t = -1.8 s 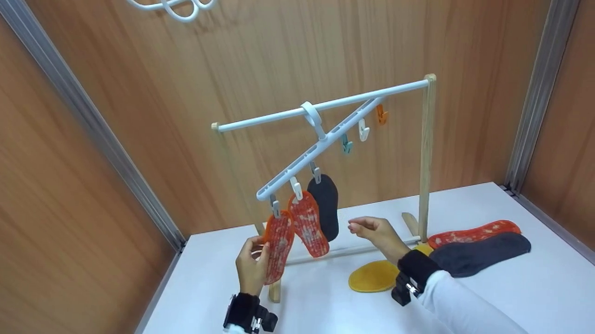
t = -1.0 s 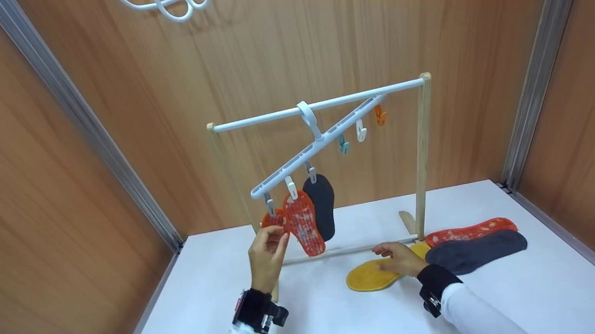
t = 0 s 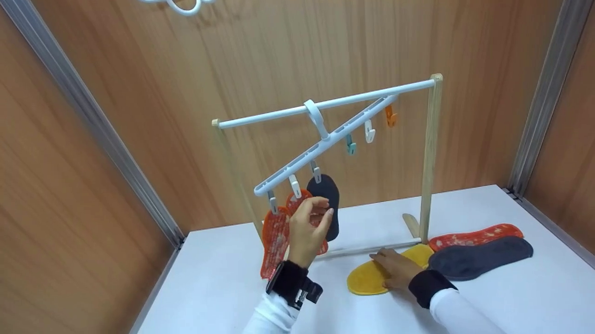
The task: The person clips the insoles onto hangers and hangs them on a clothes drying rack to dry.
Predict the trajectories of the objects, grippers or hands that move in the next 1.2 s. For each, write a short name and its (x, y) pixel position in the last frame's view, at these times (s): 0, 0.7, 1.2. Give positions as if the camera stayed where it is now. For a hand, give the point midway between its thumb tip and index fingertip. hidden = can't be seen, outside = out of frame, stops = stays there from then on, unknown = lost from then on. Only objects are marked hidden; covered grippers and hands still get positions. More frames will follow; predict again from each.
yellow insole: (390, 270) (387, 246) (386, 235)
left hand: (325, 207) (341, 176) (344, 161)
right hand: (371, 272) (379, 240) (381, 226)

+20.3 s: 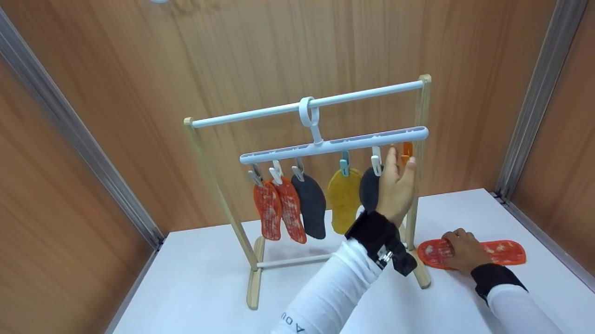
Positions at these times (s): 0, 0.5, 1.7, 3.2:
red patterned insole: (472, 253) (477, 270) (435, 240) (424, 212)
right hand: (438, 251) (445, 260) (439, 219) (432, 191)

